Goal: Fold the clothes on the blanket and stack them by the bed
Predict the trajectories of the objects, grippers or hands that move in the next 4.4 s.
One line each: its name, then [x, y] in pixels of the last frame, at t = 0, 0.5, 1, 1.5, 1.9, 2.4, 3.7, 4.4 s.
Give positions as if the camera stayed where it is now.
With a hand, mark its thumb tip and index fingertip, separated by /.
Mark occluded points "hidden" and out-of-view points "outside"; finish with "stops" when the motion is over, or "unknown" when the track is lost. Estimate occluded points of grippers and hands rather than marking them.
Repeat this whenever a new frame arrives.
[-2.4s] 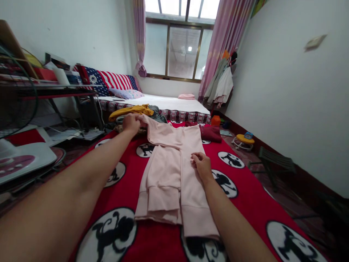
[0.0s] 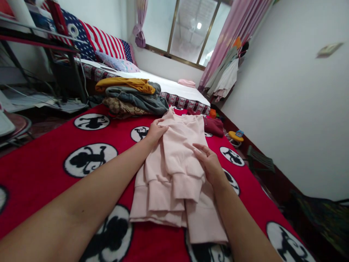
left hand: [170, 128]/[165, 120] [169, 133]/[173, 128] [168, 135]/[173, 133] [177, 140]/[173, 131] [168, 150]/[170, 139] [185, 224]/[191, 210] [183, 183]/[195, 167] [188, 203]/[193, 196]
right hand: [192, 151]/[192, 146] [202, 135]/[202, 134] [195, 125]/[195, 121] [195, 141]/[194, 135] [210, 169]/[205, 161] [206, 160]/[202, 156] [192, 147]/[193, 146] [195, 134]/[199, 134]

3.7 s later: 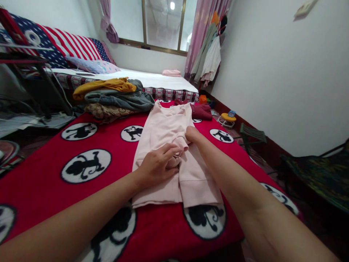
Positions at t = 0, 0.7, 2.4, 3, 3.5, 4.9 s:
pale pink sweatshirt: [169, 144] [170, 143] [174, 109] [173, 125] [173, 126] [170, 127]
left hand: [176, 168]/[183, 151] [179, 182]/[183, 175] [153, 93]/[147, 81] [161, 127]/[154, 121] [158, 127]/[152, 124] [149, 125]/[145, 121]
right hand: [183, 135]/[184, 134] [183, 123]/[187, 122] [200, 107]/[205, 100] [191, 128]/[195, 125] [191, 129]/[191, 129] [186, 125]/[189, 117]

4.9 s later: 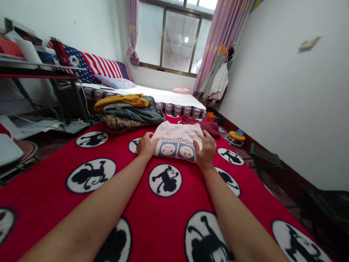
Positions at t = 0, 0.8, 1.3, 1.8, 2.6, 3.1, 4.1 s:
pale pink sweatshirt: [177, 142] [185, 141] [175, 164] [172, 161] [173, 159] [174, 159] [193, 97]
left hand: [157, 138]/[153, 134] [172, 130]/[172, 127] [157, 136]/[154, 130] [157, 132]/[159, 129] [167, 142]/[161, 135] [164, 141]/[158, 134] [143, 135]/[141, 133]
right hand: [194, 142]/[196, 134] [171, 153]/[173, 149] unknown

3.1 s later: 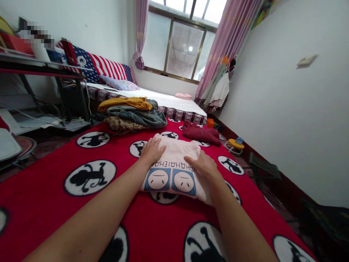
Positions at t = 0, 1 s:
pale pink sweatshirt: [174, 164] [196, 104]
left hand: [165, 145]/[160, 139] [144, 138]/[143, 136]
right hand: [185, 157]/[199, 151] [207, 93]/[211, 87]

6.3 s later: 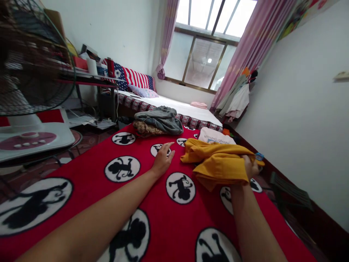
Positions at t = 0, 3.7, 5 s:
mustard yellow top: [219, 160] [183, 150] [183, 191]
left hand: [174, 151]/[176, 143] [165, 123]/[166, 110] [141, 205]/[149, 208]
right hand: [241, 148]/[240, 144] [228, 142]/[227, 132] [242, 176]/[230, 163]

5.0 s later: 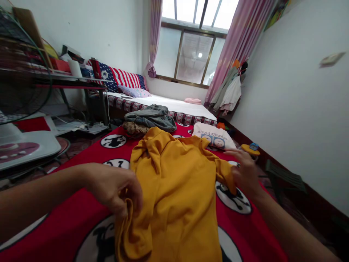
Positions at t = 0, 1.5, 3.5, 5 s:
mustard yellow top: [173, 189] [175, 177] [178, 177] [175, 191]
left hand: [128, 209]/[138, 211] [152, 133]/[167, 123] unknown
right hand: [235, 167]/[223, 156] [204, 138]/[210, 126] [242, 200]/[229, 189] [218, 169]/[217, 166]

